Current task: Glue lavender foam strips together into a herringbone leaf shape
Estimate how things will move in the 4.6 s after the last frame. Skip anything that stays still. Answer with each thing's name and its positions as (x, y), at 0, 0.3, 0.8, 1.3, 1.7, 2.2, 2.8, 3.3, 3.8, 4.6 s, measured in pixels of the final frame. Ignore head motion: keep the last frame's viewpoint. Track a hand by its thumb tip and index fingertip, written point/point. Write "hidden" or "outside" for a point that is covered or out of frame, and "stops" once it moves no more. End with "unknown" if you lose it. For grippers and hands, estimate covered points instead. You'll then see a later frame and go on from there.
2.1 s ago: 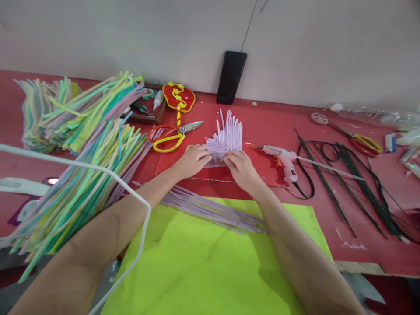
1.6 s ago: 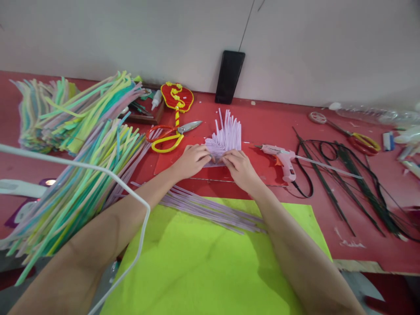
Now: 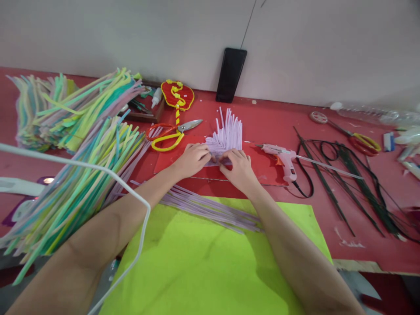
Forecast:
left hand: (210, 154)/(213, 162) (210, 153)/(212, 162) (211, 162)/(215, 162) (210, 164)/(214, 162) (211, 164)/(214, 162) (204, 161)/(213, 159) (200, 162)/(211, 159) (198, 161)/(212, 159) (199, 161)/(212, 160) (201, 166)/(212, 160)

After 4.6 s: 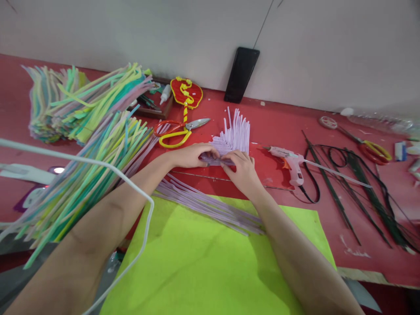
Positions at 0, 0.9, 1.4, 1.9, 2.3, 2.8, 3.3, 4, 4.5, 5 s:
lavender herringbone leaf piece: (232, 142) (233, 144) (236, 144) (236, 145) (236, 143) (235, 143) (233, 143) (230, 141) (239, 137) (236, 132)
left hand: (207, 164)/(219, 159) (208, 163)/(217, 157) (210, 161)/(217, 156) (220, 166)/(224, 155) (219, 165)/(224, 151) (219, 164)/(225, 153) (219, 162)/(225, 152) (220, 159)/(227, 157) (225, 161)/(219, 161) (233, 157)/(228, 159)
right hand: (225, 163)/(222, 162) (261, 149)/(262, 147) (261, 149)/(263, 150) (255, 160)/(252, 165) (261, 156)/(252, 161) (256, 158)/(253, 161) (245, 157)/(250, 167) (233, 155)/(234, 162) (244, 150)/(241, 147) (239, 151)/(237, 146)

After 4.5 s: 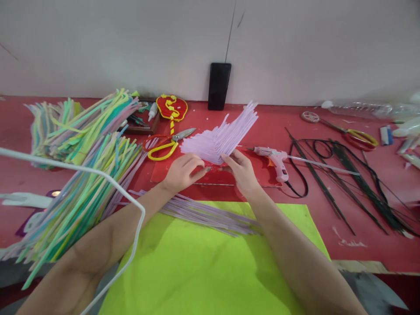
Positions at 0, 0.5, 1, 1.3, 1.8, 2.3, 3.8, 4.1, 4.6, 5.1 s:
lavender herringbone leaf piece: (217, 144) (214, 140) (214, 138) (213, 137) (214, 151) stops
left hand: (207, 168)/(203, 168) (213, 163)/(212, 164) (215, 165)/(213, 165) (214, 165)/(212, 165) (209, 165)/(206, 172) (199, 157)/(199, 161) (198, 157)/(200, 155) (208, 166)/(209, 165) (204, 169)/(210, 170) (205, 170)/(210, 170)
right hand: (222, 155)/(221, 152) (218, 157)/(217, 152) (218, 157)/(216, 153) (216, 158)/(215, 153) (219, 158)/(220, 158) (220, 159)/(219, 158) (225, 161)/(225, 164) (218, 166)/(213, 167) stops

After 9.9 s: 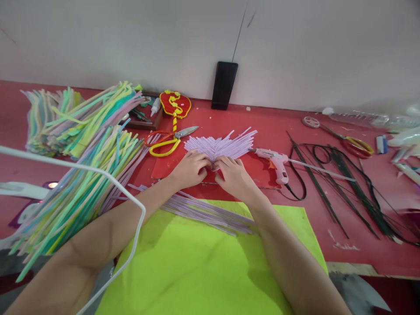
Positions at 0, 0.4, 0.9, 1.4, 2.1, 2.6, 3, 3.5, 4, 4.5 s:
left hand: (203, 169)/(211, 170) (204, 169)/(212, 170) (204, 170)/(212, 169) (204, 168)/(214, 165) (221, 187)/(218, 164) (221, 185)/(218, 163) (201, 159)/(202, 145) (194, 153)/(193, 141) (196, 155)/(196, 143) (196, 155)/(197, 143)
right hand: (220, 174)/(213, 171) (221, 172)/(214, 171) (221, 172)/(214, 170) (227, 167)/(218, 165) (230, 163)/(223, 163) (237, 165)/(231, 162) (236, 166)/(232, 157) (237, 165)/(233, 157) (203, 200)/(208, 201) (213, 200)/(209, 201)

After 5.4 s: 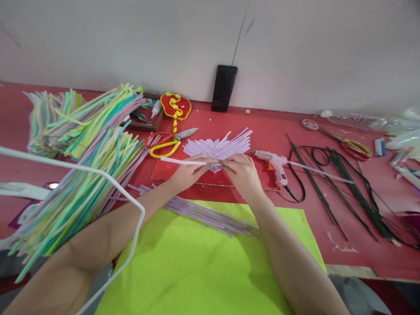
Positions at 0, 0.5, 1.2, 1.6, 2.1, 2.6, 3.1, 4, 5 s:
single lavender strip: (211, 164) (210, 161) (213, 169) stops
left hand: (211, 165)/(218, 164) (211, 162)/(208, 161) (214, 169)/(210, 170) (193, 144)/(185, 146) (211, 166)/(211, 163) (213, 171)/(212, 169) (210, 173)/(212, 175) (211, 170)/(209, 172) (205, 165)/(204, 166)
right hand: (222, 165)/(217, 164) (222, 163)/(216, 164) (223, 168)/(219, 170) (225, 168)/(222, 171) (222, 172)/(219, 175) (224, 167)/(220, 170) stops

